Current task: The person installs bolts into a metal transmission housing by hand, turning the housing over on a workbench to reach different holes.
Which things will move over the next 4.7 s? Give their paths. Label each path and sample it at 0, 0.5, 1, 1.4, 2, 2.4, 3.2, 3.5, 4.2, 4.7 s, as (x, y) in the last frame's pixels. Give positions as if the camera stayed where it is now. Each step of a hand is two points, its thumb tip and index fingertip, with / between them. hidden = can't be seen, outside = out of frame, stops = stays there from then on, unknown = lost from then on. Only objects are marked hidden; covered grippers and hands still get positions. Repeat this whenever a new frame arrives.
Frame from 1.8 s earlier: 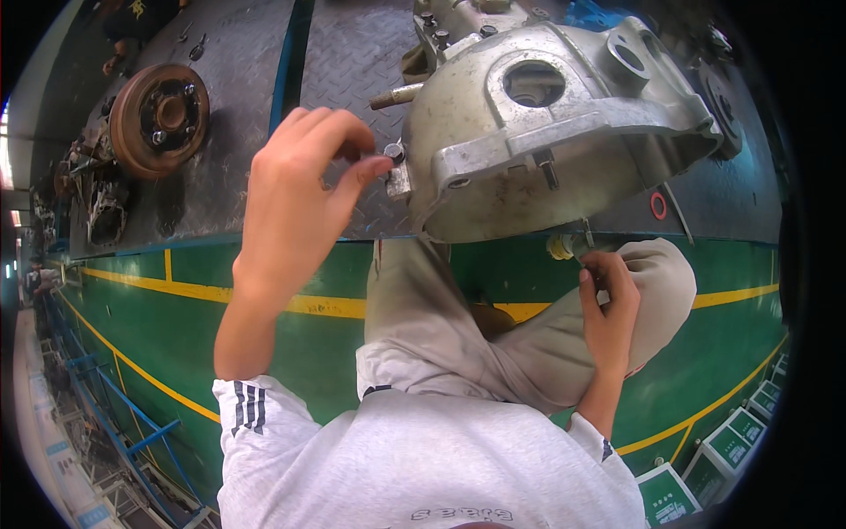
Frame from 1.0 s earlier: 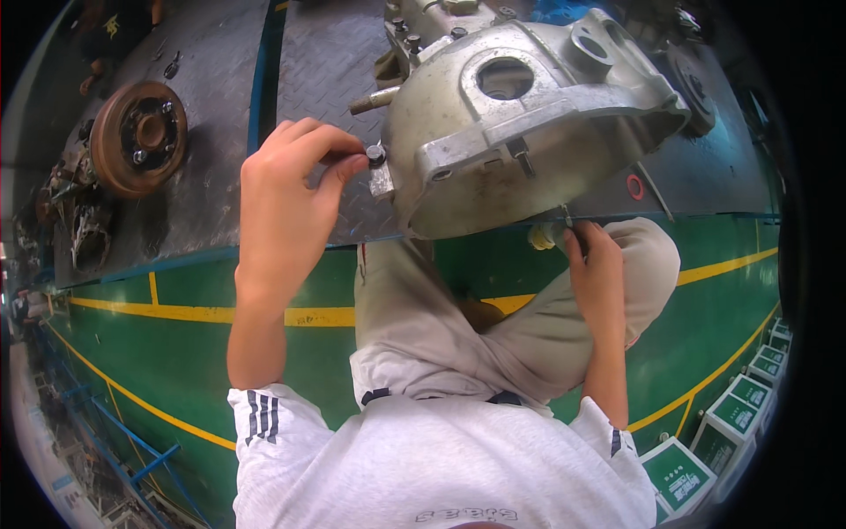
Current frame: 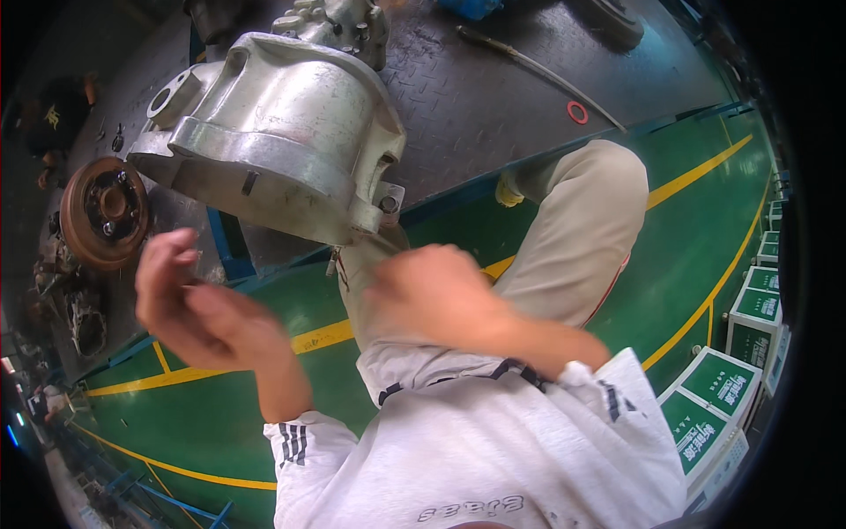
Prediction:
dark hex flange bolt: (389, 204) (393, 195) (431, 206) (401, 209) (447, 196) (433, 202) (409, 210) (401, 213) (267, 302) (267, 302)
left hand: (183, 286)/(149, 250) (358, 307)/(349, 289) (389, 297)/(381, 275) (440, 266)/(446, 258) (491, 211)/(490, 209) (484, 205)/(483, 206) (479, 235)/(476, 233) (478, 239)/(475, 234) (491, 323)/(494, 320) (367, 198)/(301, 239)
right hand: (378, 298)/(398, 291) (424, 210)/(398, 195) (432, 215)/(412, 199) (421, 217)/(407, 196) (453, 195)/(455, 184) (440, 205)/(440, 199) (442, 237)/(422, 208) (443, 246)/(438, 221) outside outside

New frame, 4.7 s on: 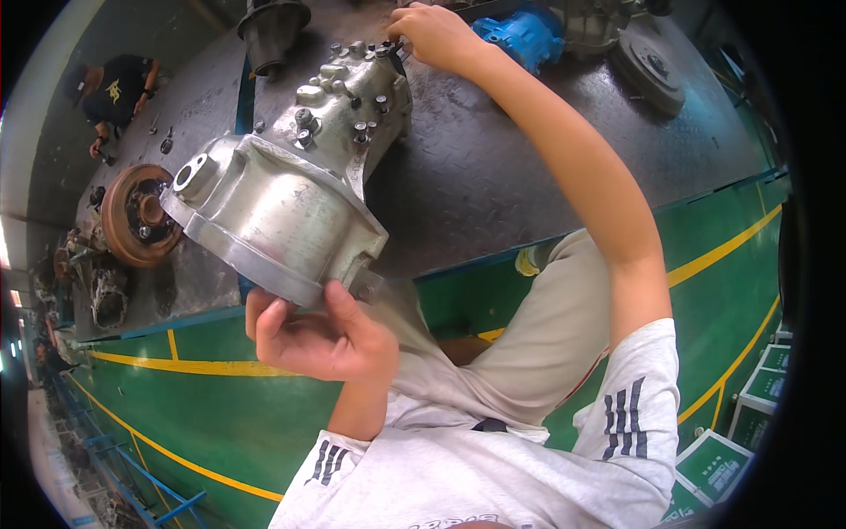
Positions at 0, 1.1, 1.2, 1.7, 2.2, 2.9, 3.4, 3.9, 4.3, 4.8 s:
silver metal transmission housing: (297, 179) (296, 204) (286, 216) (263, 216) stops
small dark hex bolt: (361, 138) (361, 138) (361, 138) (401, 215) (427, 204) (410, 212) (408, 217) stops
left hand: (338, 274)/(274, 302) (202, 312)/(169, 336) (210, 321)/(173, 342) (452, 326)/(447, 304) (501, 297)/(497, 264) (517, 302)/(522, 295) (512, 306)/(516, 289) stops
right hand: (408, 49)/(402, 41) (538, 172)/(549, 159) (542, 162)/(545, 142) (405, 225)/(387, 212) (424, 220)/(400, 201) (413, 220)/(389, 204) (415, 214)/(393, 210) (414, 220)/(391, 210) stops

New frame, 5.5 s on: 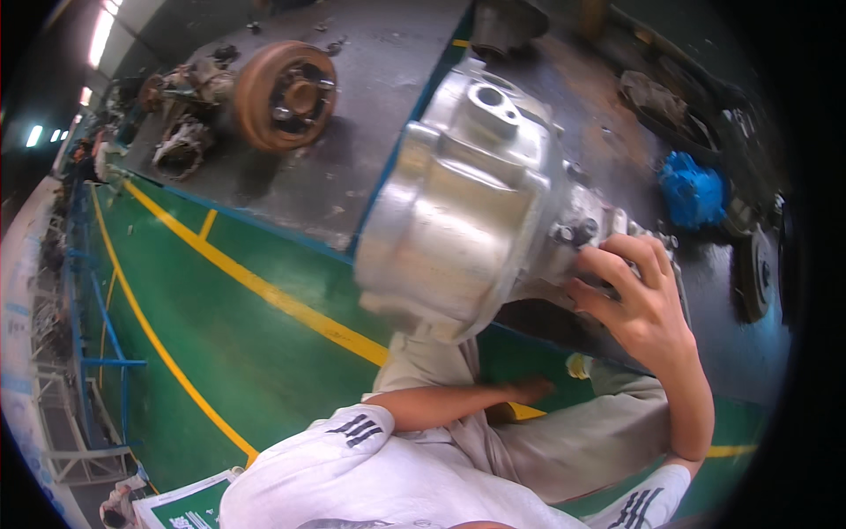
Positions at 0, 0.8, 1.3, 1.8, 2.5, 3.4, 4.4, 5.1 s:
right hand: (598, 304)/(585, 287) (588, 306)/(575, 284) (581, 302)/(577, 280) (591, 301)/(576, 278) (577, 302)/(571, 289) (576, 304)/(569, 288) (576, 295)/(569, 281) (571, 281)/(563, 267)

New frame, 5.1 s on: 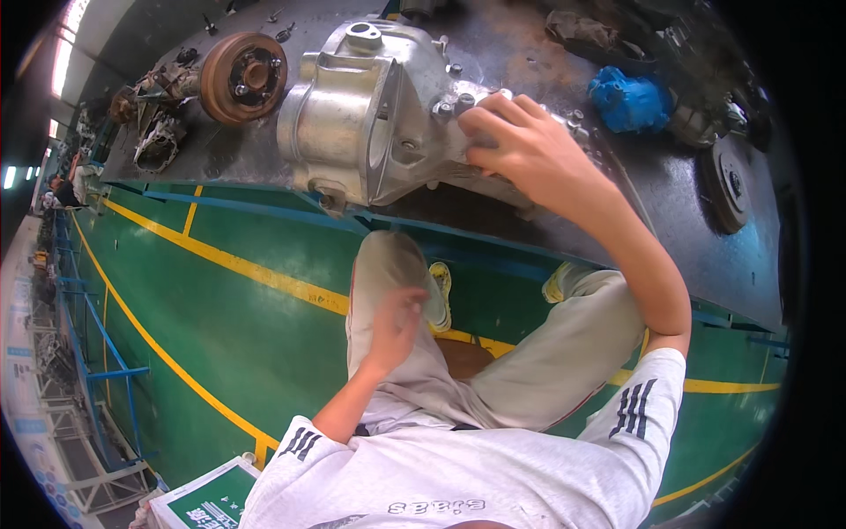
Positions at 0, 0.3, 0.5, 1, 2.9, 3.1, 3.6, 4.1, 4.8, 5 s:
left hand: (413, 306)/(421, 294) (475, 323)/(489, 310) (463, 323)/(477, 309) (462, 354)/(489, 335) (463, 321)/(460, 298) (477, 306)/(473, 283) (482, 302)/(498, 273) (490, 314)/(494, 286) (494, 312)/(496, 286) (490, 312)/(488, 287)
right hand: (491, 166)/(480, 155) (488, 163)/(471, 153) (489, 164)/(471, 152) (505, 172)/(484, 161) (500, 184)/(481, 158) (501, 182)/(482, 155) (503, 184)/(481, 158) (519, 186)/(497, 162) (517, 187)/(495, 167) (509, 185)/(487, 164)

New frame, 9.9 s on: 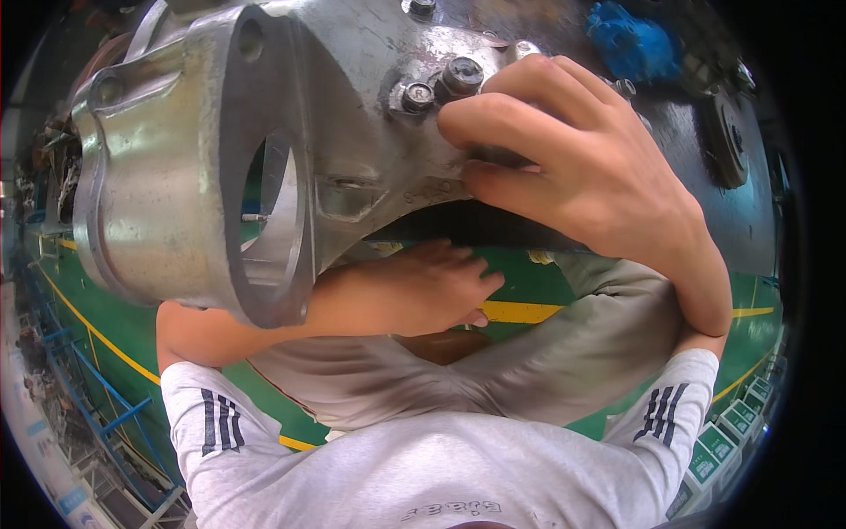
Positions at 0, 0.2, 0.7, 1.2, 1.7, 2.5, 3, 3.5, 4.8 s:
left hand: (478, 329)/(485, 286) (479, 331)/(489, 287) (469, 326)/(477, 284) (466, 325)/(482, 279) (462, 330)/(480, 280) (462, 325)/(483, 272) (471, 321)/(490, 283) (479, 319)/(471, 302) (477, 315)/(474, 285)
right hand: (513, 197)/(495, 173) (515, 207)/(499, 179) (586, 223)/(575, 189) (568, 211)/(566, 183) (569, 220)/(567, 188) (573, 221)/(580, 193) (562, 226)/(565, 199) (570, 219)/(573, 194) (570, 205)/(568, 201)

